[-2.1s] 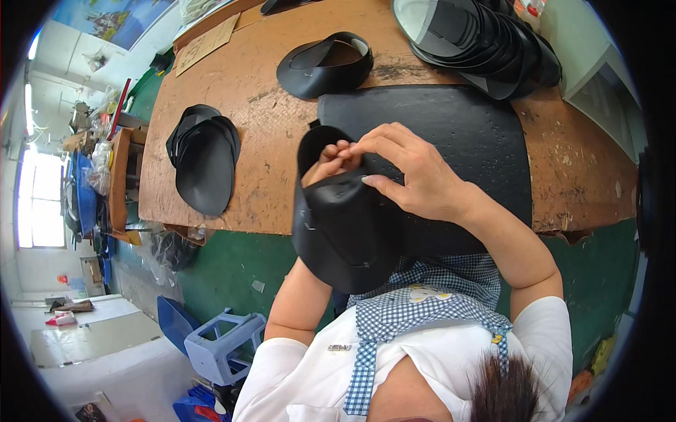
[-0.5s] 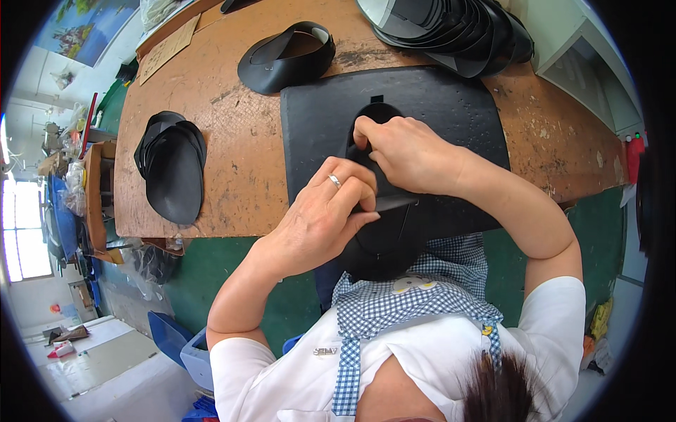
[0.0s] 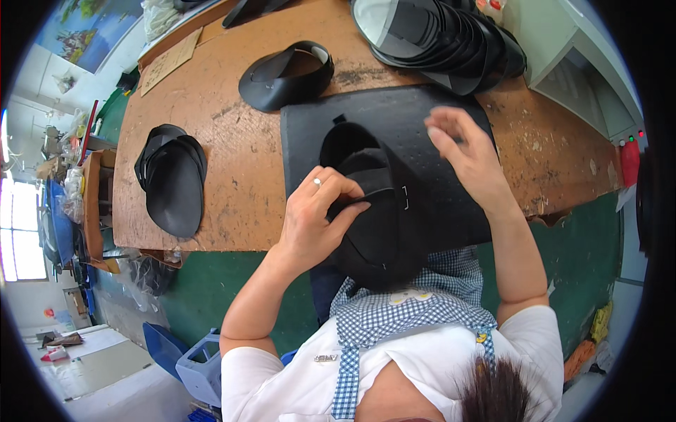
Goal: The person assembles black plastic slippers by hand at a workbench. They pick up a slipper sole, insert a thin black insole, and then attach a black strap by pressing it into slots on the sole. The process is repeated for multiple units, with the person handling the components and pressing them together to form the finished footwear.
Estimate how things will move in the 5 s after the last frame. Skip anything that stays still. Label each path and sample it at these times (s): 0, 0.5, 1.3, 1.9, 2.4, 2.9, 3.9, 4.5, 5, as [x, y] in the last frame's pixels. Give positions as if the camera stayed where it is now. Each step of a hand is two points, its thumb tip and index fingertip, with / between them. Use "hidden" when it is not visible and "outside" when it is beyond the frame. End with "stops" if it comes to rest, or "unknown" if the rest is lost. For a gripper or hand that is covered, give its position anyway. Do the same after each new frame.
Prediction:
black leather shoe upper: [375, 206] [375, 206] [372, 194] [362, 193] [368, 190] [375, 189] [379, 201] [386, 213] [372, 211]
left hand: [359, 208]/[356, 198] [375, 181]/[361, 184] [304, 138]/[311, 139] [325, 206]/[320, 194] [359, 196]/[350, 179] [375, 201]/[353, 171] [360, 210]/[355, 177] [362, 219]/[366, 211] [361, 220]/[351, 201]
right hand: [430, 136]/[425, 127] [393, 197]/[386, 170] [406, 174]/[403, 156] [361, 188]/[364, 180] [366, 167]/[375, 169] [363, 178]/[382, 182] [403, 159]/[399, 150] [378, 193]/[379, 190] [375, 211]/[377, 194]

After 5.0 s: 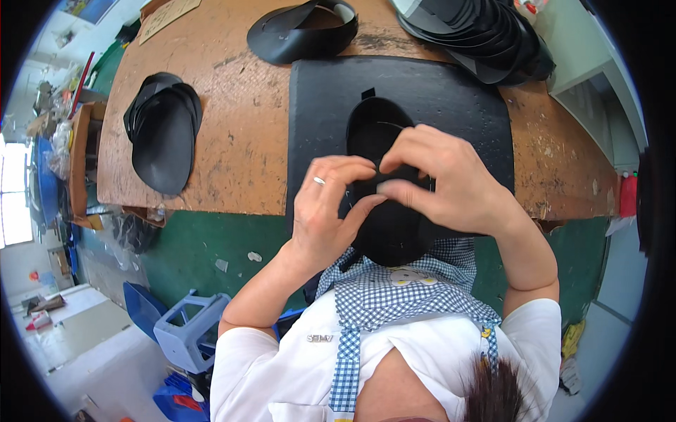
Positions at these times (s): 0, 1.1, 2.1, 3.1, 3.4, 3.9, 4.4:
black leather shoe upper: [387, 185] [382, 179] [381, 180] [381, 178] [398, 173] [405, 177] [409, 177]
left hand: [370, 193]/[365, 171] [375, 189]/[374, 178] [376, 185]/[376, 178] [377, 193]/[362, 169] [357, 207]/[333, 135] [392, 194]/[403, 154] [385, 196]/[393, 155]
right hand: [390, 186]/[395, 167] [393, 173]/[404, 172] [396, 179]/[409, 175] [392, 174]/[403, 147] [421, 144]/[424, 122] [424, 190]/[427, 156] [431, 153]/[428, 134]

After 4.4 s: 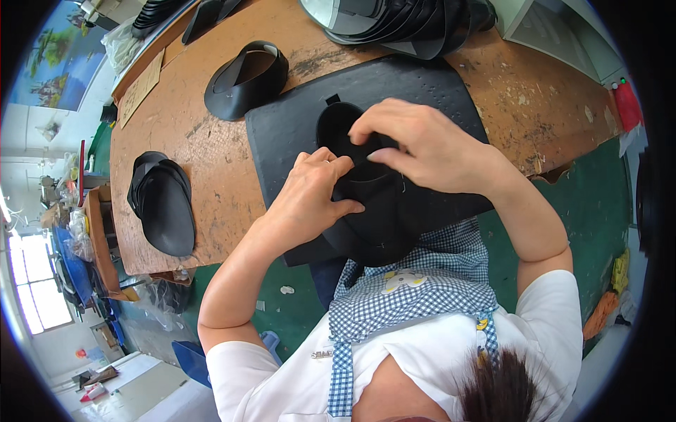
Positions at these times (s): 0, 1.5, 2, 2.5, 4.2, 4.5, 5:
black leather shoe upper: [368, 188] [359, 173] [355, 173] [354, 171] [350, 203] [346, 207] [348, 211]
left hand: [355, 211]/[351, 170] [347, 169]/[330, 167] [337, 168]/[324, 173] [344, 168]/[323, 174] [344, 211]/[343, 189] [343, 197]/[349, 197] [326, 233]/[340, 202]
right hand: [375, 159]/[366, 143] [381, 151]/[369, 154] [374, 154]/[362, 157] [374, 157]/[362, 157] [369, 205]/[345, 178] [364, 216]/[355, 196] [365, 224]/[357, 206]

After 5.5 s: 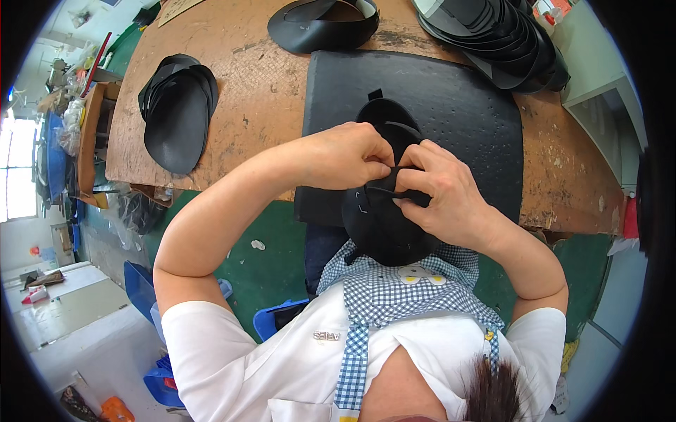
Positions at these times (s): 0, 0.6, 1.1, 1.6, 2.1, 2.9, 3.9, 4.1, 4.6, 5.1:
black leather shoe upper: [387, 185] [392, 189] [391, 193] [392, 196] [390, 192] [389, 199] [394, 149] stops
left hand: [383, 174]/[381, 174] [383, 218]/[390, 174] [389, 208]/[383, 188] [375, 227]/[379, 203] [372, 228]/[375, 207] [373, 226]/[368, 214] [389, 166]/[372, 134] [394, 168]/[374, 136] [390, 164]/[375, 139] [398, 169]/[380, 139]
right hand: [404, 201]/[403, 192] [407, 204]/[406, 175] [416, 203]/[406, 167] [409, 219]/[405, 182] [394, 228]/[391, 195] [397, 224]/[395, 209] [406, 170]/[409, 135] [413, 167]/[418, 141] [417, 169]/[425, 162] [417, 153]/[431, 150]

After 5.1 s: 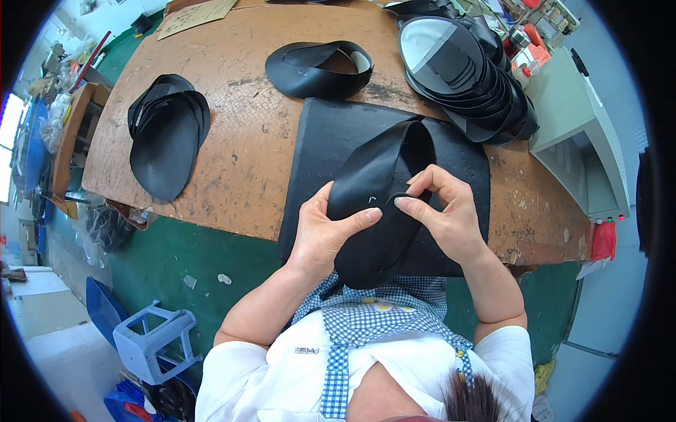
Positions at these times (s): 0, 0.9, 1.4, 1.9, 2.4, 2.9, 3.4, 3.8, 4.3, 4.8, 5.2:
black leather shoe upper: [378, 200] [379, 203] [371, 208] [380, 222] [375, 226] [370, 228] [371, 230] [375, 230] [377, 229] [375, 228] [367, 200]
left hand: [380, 216]/[363, 187] [378, 218]/[361, 191] [358, 233]/[316, 188] [362, 243]/[370, 215] [357, 244]/[362, 226] [367, 224]/[355, 232] [356, 250]/[351, 229] [360, 239]/[352, 233] [356, 237]/[354, 229] [357, 231]/[351, 225] [334, 206]/[335, 203]
right hand: [399, 203]/[410, 200] [388, 208]/[397, 179] [390, 224]/[392, 190] [383, 238]/[382, 215] [380, 243]/[381, 227] [377, 238]/[384, 235] [377, 241]/[386, 229] [383, 241]/[388, 222] [380, 234]/[386, 211] [384, 221]/[381, 198] [414, 179]/[413, 159]

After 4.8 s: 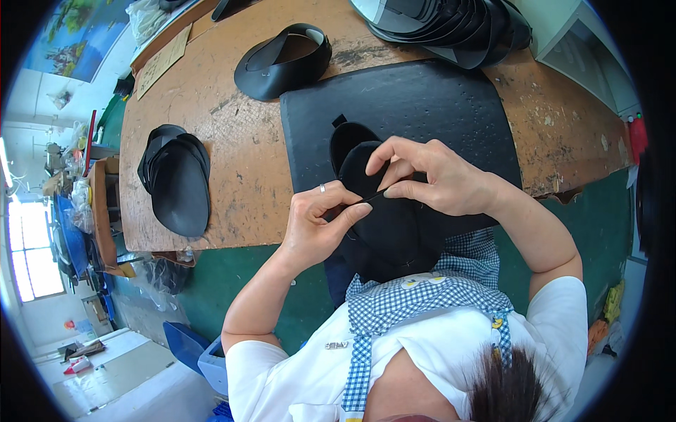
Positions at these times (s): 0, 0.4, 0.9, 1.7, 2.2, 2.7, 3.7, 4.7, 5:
black leather shoe upper: [383, 203] [369, 176] [378, 188] [390, 190] [390, 191] [392, 183] [371, 154] [210, 78] [210, 78]
left hand: [367, 211]/[360, 206] [337, 193]/[338, 189] [345, 188]/[340, 178] [357, 187]/[359, 183] [372, 187]/[368, 185] [338, 175]/[330, 184] [333, 229]/[333, 208] [180, 211]/[164, 223] [205, 227]/[191, 236]
right hand: [389, 193]/[377, 171] [409, 136]/[405, 114] [405, 158]/[390, 143] [401, 155]/[388, 134] [392, 166]/[383, 144] [405, 137]/[391, 119] [408, 198]/[392, 190] [415, 156]/[400, 144] [416, 155]/[399, 141]

